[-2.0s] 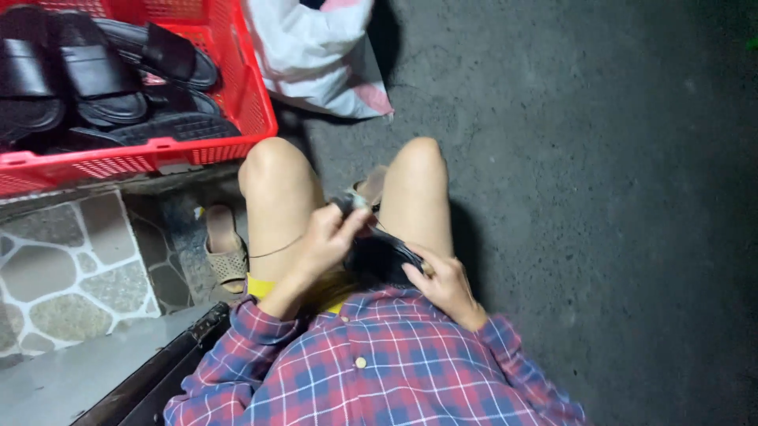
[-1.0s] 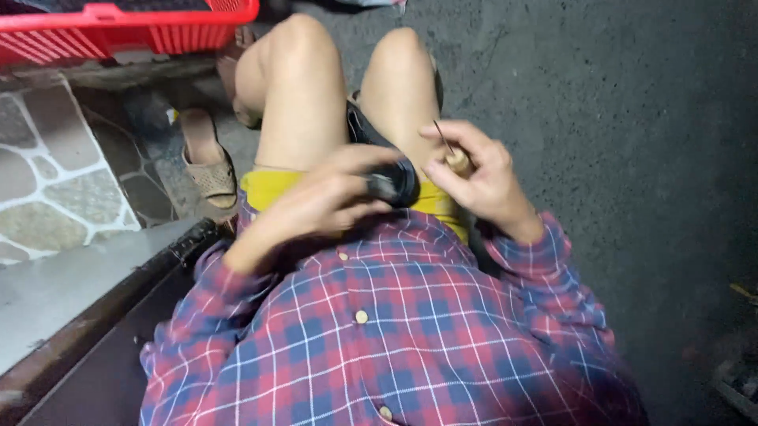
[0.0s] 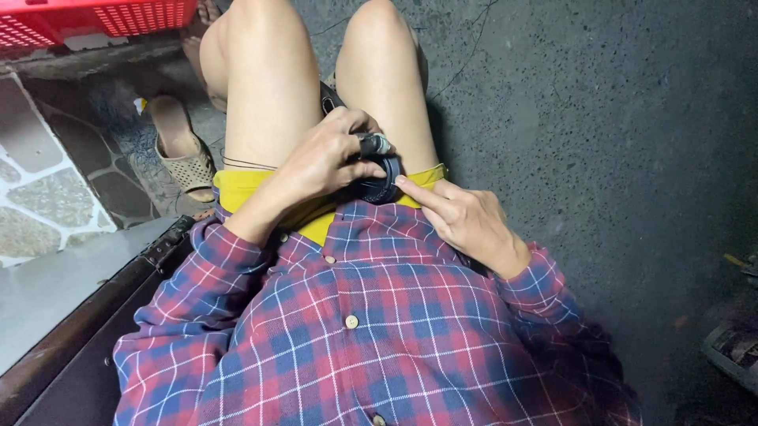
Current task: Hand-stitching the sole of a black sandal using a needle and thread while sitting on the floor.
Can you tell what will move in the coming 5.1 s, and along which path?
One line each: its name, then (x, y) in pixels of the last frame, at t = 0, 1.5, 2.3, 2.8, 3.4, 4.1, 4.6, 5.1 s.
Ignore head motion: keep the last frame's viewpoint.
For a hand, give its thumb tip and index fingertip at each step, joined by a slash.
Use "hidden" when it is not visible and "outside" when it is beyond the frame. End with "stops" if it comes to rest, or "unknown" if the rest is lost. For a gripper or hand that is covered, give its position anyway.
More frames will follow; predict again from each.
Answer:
black leather sandal: (367, 160) (359, 148) (361, 144) (359, 139) (365, 146) (363, 145) (363, 146) (358, 157)
wooden-handled stitching awl: (417, 191) (401, 191) (432, 197) (453, 201) (438, 211) (433, 198) (430, 188) (418, 174)
black thread: (249, 164) (245, 167) (260, 176) (265, 177) (270, 176) (259, 176) (271, 168) (416, 144)
left hand: (381, 175)/(378, 149) (346, 202)/(333, 199) (368, 194)/(365, 188) (381, 181)/(378, 158) (382, 203)/(368, 202) (356, 183)/(351, 184) (341, 199)/(334, 200) (368, 42)/(364, 56)
right hand: (428, 203)/(401, 187) (410, 202)/(396, 190) (413, 202)/(394, 187) (484, 217)/(451, 200) (409, 211)/(410, 207) (487, 178)/(468, 172) (405, 200)/(408, 173) (390, 186)/(393, 189)

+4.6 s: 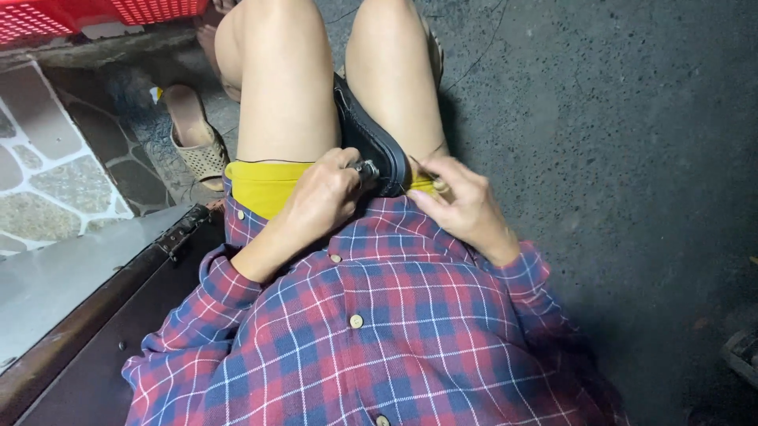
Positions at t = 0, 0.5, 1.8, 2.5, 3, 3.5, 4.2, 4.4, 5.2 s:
black leather sandal: (372, 140) (366, 151) (370, 143) (375, 150) (375, 153) (371, 142) (379, 159) (373, 159) (370, 147)
wooden-handled stitching awl: (438, 185) (426, 170) hidden hidden hidden hidden hidden hidden hidden
black thread: (278, 161) (425, 139) (243, 128) (264, 141) (260, 143) (259, 144) (271, 152) (264, 157) (267, 171)
left hand: (349, 193)/(342, 194) (377, 33)/(373, 47) (352, 118)/(344, 106) (391, 162)/(386, 147) (394, 162)/(383, 147) (394, 166)/(378, 154) (338, 212)/(344, 204) (328, 220)/(344, 206) (393, 205)/(396, 197)
right hand: (412, 196)/(416, 169) (398, 182)/(401, 184) (436, 185)/(408, 167) (439, 189)/(407, 170) (425, 187)/(400, 175) (419, 190)/(404, 179) (421, 230)/(403, 212) (415, 231)/(395, 210) (419, 208)/(406, 192)

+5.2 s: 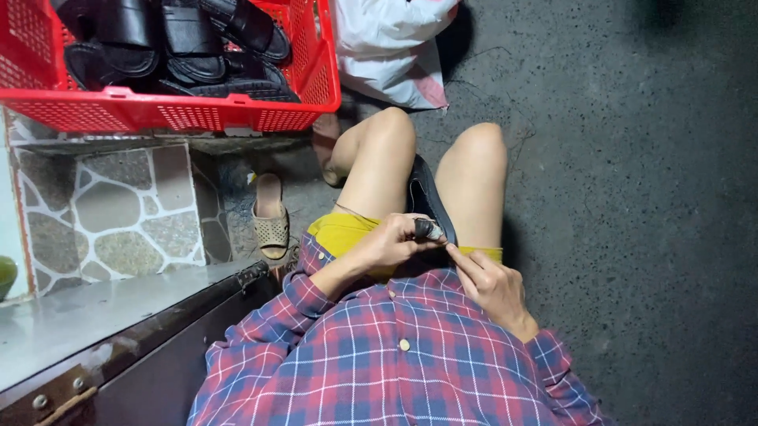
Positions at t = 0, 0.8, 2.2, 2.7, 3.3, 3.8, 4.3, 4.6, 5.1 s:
black leather sandal: (429, 204) (428, 191) (430, 198) (433, 193) (430, 193) (432, 213) (431, 180) (431, 193) (430, 187)
wooden-handled stitching awl: hidden hidden (465, 262) (588, 249) (467, 245) (475, 235) (482, 229) hidden hidden
black thread: (353, 212) (356, 208) (358, 209) (357, 201) (355, 204) (361, 187) (360, 186) (377, 186) (375, 184)
left hand: (442, 249)/(444, 243) (425, 248)/(428, 226) (434, 244)/(432, 245) (429, 218)/(427, 224) (429, 240)/(425, 239) (464, 138)/(464, 148) (431, 226)/(428, 235) (325, 141)/(311, 145) (436, 251)/(436, 215)
right hand: (458, 266)/(448, 251) (458, 254)/(444, 241) (453, 258)/(450, 252) (582, 228)/(588, 216) (447, 248)/(452, 249) (448, 236)/(453, 242) (480, 229)/(466, 218) (473, 244)/(453, 228) (476, 242)/(451, 228)

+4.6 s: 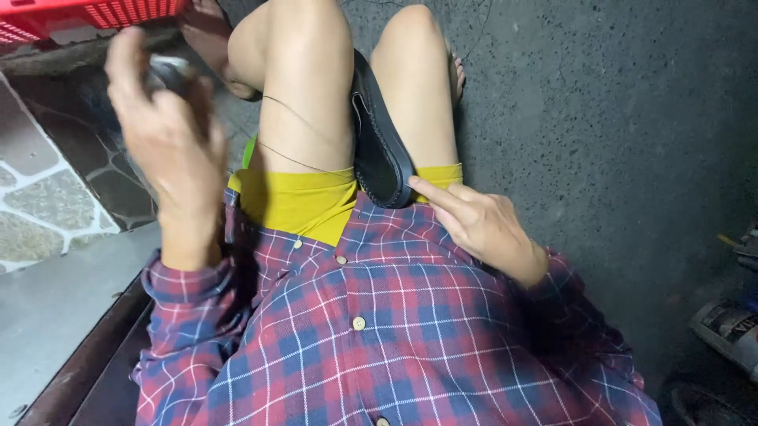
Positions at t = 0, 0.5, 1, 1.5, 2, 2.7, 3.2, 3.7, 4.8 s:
black leather sandal: (379, 136) (378, 118) (373, 118) (372, 115) (374, 126) stops
wooden-handled stitching awl: hidden hidden hidden hidden hidden hidden (466, 212) (421, 226) (428, 188)
black thread: (302, 136) (301, 126) (301, 126) (298, 123) (284, 144) (281, 149) (273, 164) (289, 179) (282, 191)
left hand: (200, 78)/(176, 92) (395, 205)/(390, 158) (404, 200)/(400, 149) (399, 200)/(396, 147) (363, 218)/(358, 216) (375, 203)/(379, 172) (361, 187)/(354, 182) (391, 209)/(376, 209) (358, 193)/(350, 195)
right hand: (439, 202)/(413, 184) (443, 200)/(410, 182) (441, 197)/(413, 185) (423, 191)/(407, 182) (414, 203)/(395, 191) (420, 204)/(398, 192) (455, 221)/(441, 197) (390, 227)/(392, 223) (407, 194)/(408, 168)

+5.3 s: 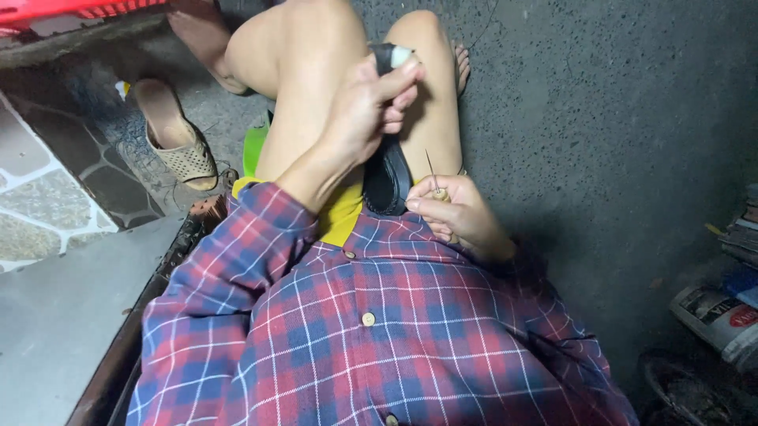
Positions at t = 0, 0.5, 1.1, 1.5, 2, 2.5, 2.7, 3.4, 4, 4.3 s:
black leather sandal: (386, 172) (383, 137) (384, 138) (385, 132) (384, 130) (384, 130) (380, 128) (392, 96) (391, 105) (388, 89)
wooden-handled stitching awl: (439, 193) (452, 203) hidden hidden hidden hidden hidden hidden hidden hidden
black thread: (412, 189) (359, 167) (280, 134) (284, 132) (289, 135) (289, 133) (284, 144) (285, 129) (295, 170) (292, 160)
left hand: (420, 65)/(414, 78) (404, 180)/(406, 194) (382, 184)/(377, 138) (400, 217)/(389, 163) (404, 212)/(396, 160) (403, 209)/(396, 157) (406, 220)/(398, 167) (377, 204)/(364, 204) (407, 233)/(407, 232) (372, 199)/(369, 198)
right hand: (408, 205)/(411, 206) (423, 218)/(420, 214) (438, 210)/(409, 193) (443, 204)/(407, 191) (442, 200)/(411, 192) (422, 196)/(409, 192) (432, 215)/(413, 205) (425, 207)/(412, 195) stops

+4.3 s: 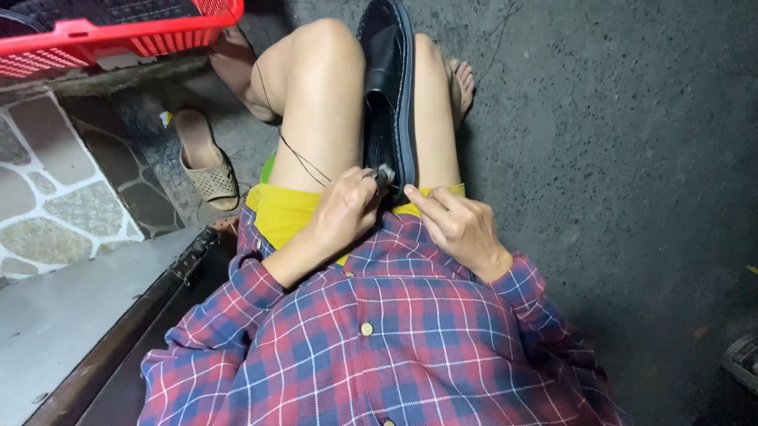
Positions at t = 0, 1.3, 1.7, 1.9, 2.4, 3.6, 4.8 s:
black leather sandal: (387, 95) (394, 114) (394, 117) (395, 119) (396, 118) (390, 109) (388, 103)
wooden-handled stitching awl: hidden (433, 229) (421, 212) (412, 211) (464, 203) (451, 198) hidden
black thread: (301, 160) (311, 170) (311, 169) (312, 168) (313, 166) (314, 145) (297, 145)
left hand: (373, 200)/(371, 198) (402, 206)/(388, 209) (378, 191)/(374, 197) (386, 194)/(383, 203) (374, 191)/(359, 204) (400, 214)/(398, 219) (403, 199)/(394, 151)
right hand: (424, 207)/(407, 193) (404, 221)/(407, 221) (425, 220)/(417, 210) (420, 217)/(404, 209) (432, 206)/(445, 166) (432, 194)/(418, 180) (437, 201)/(405, 182)

